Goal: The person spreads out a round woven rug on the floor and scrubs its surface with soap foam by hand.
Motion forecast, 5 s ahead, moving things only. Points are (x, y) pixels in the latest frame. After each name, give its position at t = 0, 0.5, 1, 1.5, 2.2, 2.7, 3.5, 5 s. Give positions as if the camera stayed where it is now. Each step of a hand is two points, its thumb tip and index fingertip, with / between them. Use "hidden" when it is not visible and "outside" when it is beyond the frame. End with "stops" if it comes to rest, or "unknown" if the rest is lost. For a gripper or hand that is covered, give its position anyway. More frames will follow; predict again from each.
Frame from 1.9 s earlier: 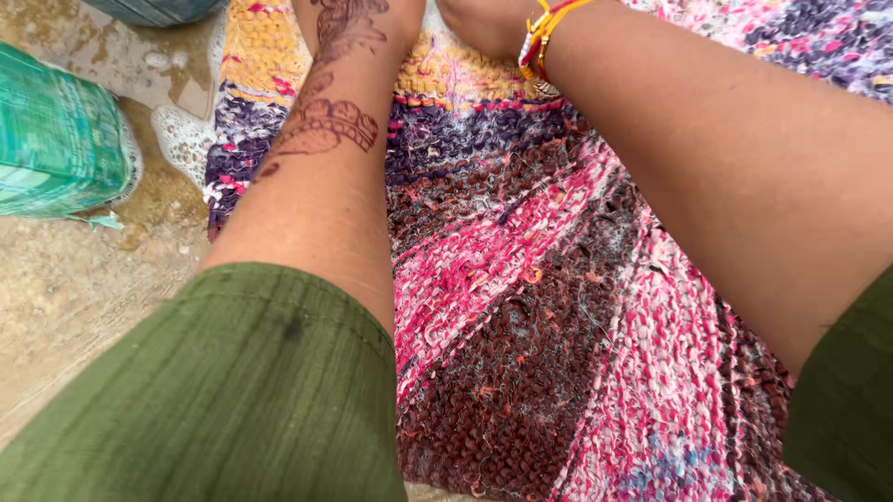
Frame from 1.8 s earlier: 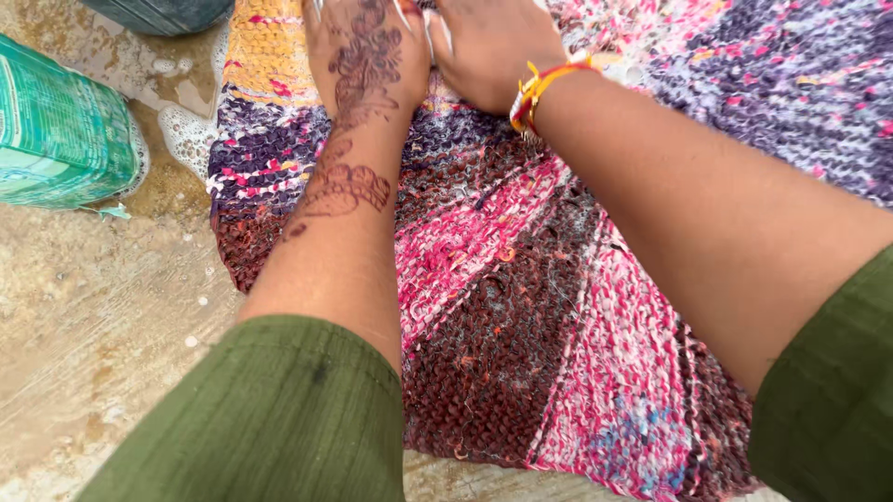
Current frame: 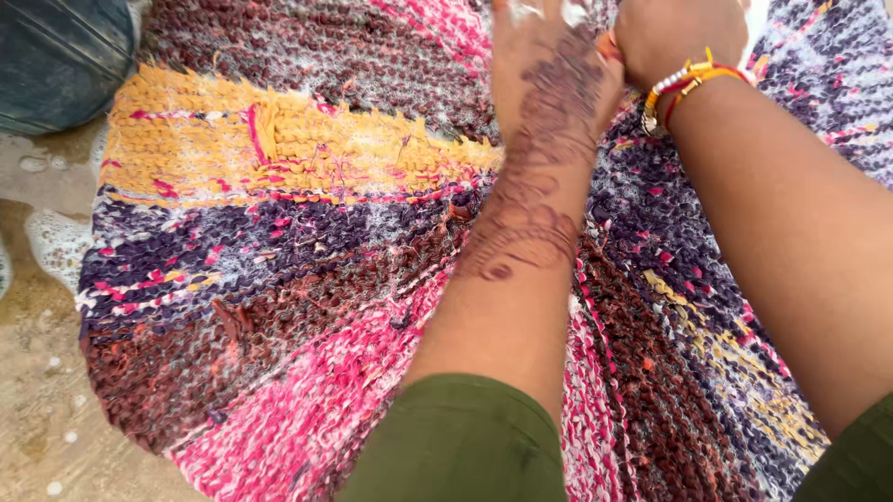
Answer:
round multicolored woven rug: (551, 167) (522, 175) (526, 169) (536, 162) (526, 165) (524, 183) (526, 182) (515, 205)
left hand: (611, 36)/outside (683, 332)/(680, 247) (704, 308)/(697, 227) (677, 18)/outside (323, 21)/outside (224, 311)/(148, 245) (606, 378)/(566, 293) (412, 369)/(323, 317)
right hand: (626, 2)/(643, 4) (709, 260)/(772, 218) (754, 255)/(845, 219) outside (354, 76)/(385, 7) (267, 400)/(245, 310) (679, 331)/(725, 267) (495, 491)/(502, 401)

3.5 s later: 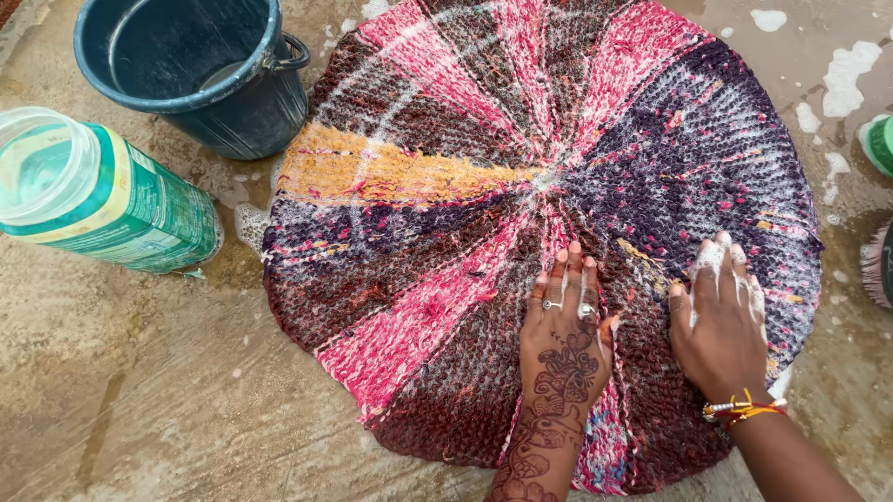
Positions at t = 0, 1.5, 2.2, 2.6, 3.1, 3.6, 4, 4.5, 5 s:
round multicolored woven rug: (546, 183) (537, 190) (538, 202) (544, 191) (534, 190) (538, 189) (540, 185) (536, 195) (533, 189)
left hand: (611, 316)/(577, 253) (469, 308)/(410, 267) (396, 274)/(351, 235) (660, 340)/(617, 274) (398, 274)/(345, 244) (477, 272)/(452, 222) (388, 242)/(358, 193) (383, 253)/(359, 213) (382, 251)/(356, 208)
right hand: (669, 287)/(701, 239) (532, 404)/(534, 336) (466, 357)/(486, 298) (685, 287)/(718, 239) (547, 307)/(553, 245) (579, 274)/(579, 217) (466, 320)/(467, 255) (421, 324)/(420, 261) (649, 257)/(691, 222)

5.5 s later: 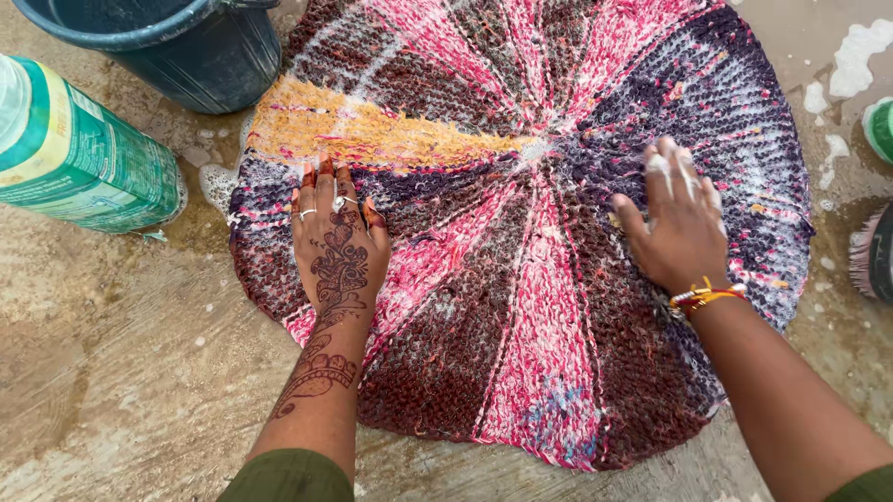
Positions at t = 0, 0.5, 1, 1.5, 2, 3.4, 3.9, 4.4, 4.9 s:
round multicolored woven rug: (533, 152) (538, 147) (539, 147) (534, 145) (537, 143) (543, 137) (538, 147) (530, 166) (527, 168)
left hand: (367, 213)/(339, 166) (373, 213)/(344, 165) (634, 318)/(578, 234) (354, 165)/(296, 118) (663, 337)/(643, 257) (421, 217)/(394, 161) (424, 281)/(396, 223) (566, 341)/(525, 280) (406, 287)/(364, 237)
right hand: (620, 198)/(653, 148) (432, 294)/(463, 231) (670, 191)/(699, 141) (665, 189)/(695, 138) (668, 190)/(693, 141) (604, 215)/(615, 152) (574, 290)/(571, 227) (623, 304)/(641, 250) (435, 369)/(453, 302)

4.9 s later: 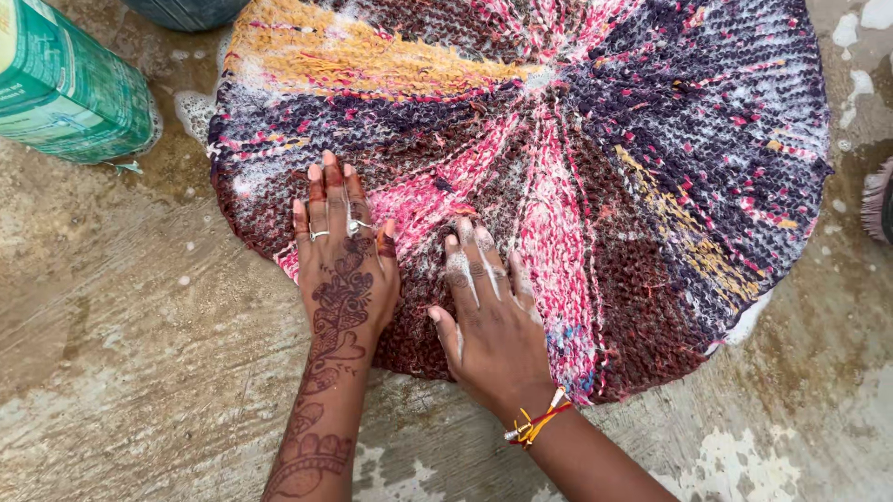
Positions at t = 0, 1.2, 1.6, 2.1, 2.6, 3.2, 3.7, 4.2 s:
round multicolored woven rug: (539, 84) (545, 84) (539, 82) (541, 67) (541, 93) (549, 69) (544, 58) (537, 54)
left hand: (401, 221)/(355, 165) (607, 265)/(585, 200) (414, 194)/(355, 150) (439, 205)/(397, 152) (505, 227)/(479, 167) (451, 188)/(414, 133) outside outside
right hand: (433, 307)/(453, 237) (633, 258)/(670, 203) (609, 258)/(617, 193) (605, 219)/(606, 150) (533, 247)/(519, 185) (492, 231)/(471, 170) outside outside

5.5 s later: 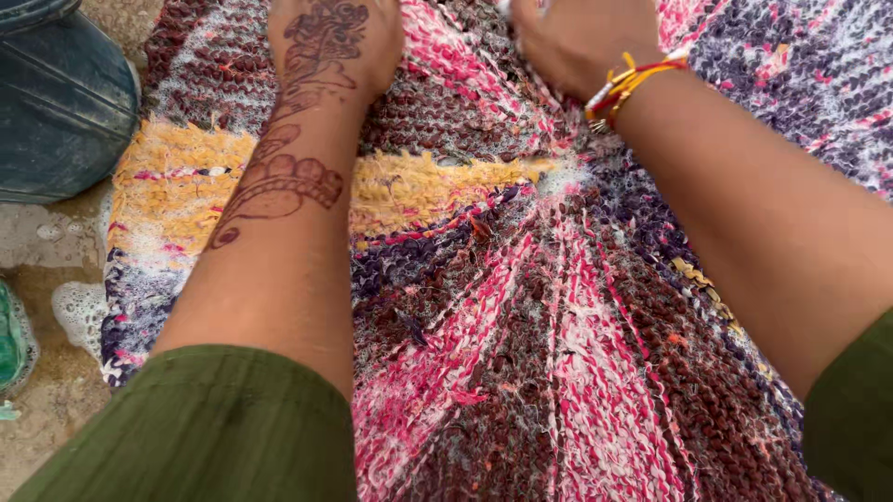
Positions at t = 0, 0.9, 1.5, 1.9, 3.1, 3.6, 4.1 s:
round multicolored woven rug: (561, 181) (535, 217) (512, 205) (532, 200) (540, 211) (522, 232) (533, 221)
left hand: outside/(333, 12) (287, 266)/(245, 212) (550, 42)/outside (767, 222)/(741, 137) (696, 451)/(641, 364) (380, 403)/(291, 368) (613, 479)/(565, 400)
right hand: (534, 3)/(548, 11) (329, 311)/(290, 252) outside (791, 76)/(856, 43) (778, 368)/(833, 303) outside/(460, 451) (643, 458)/(686, 370)

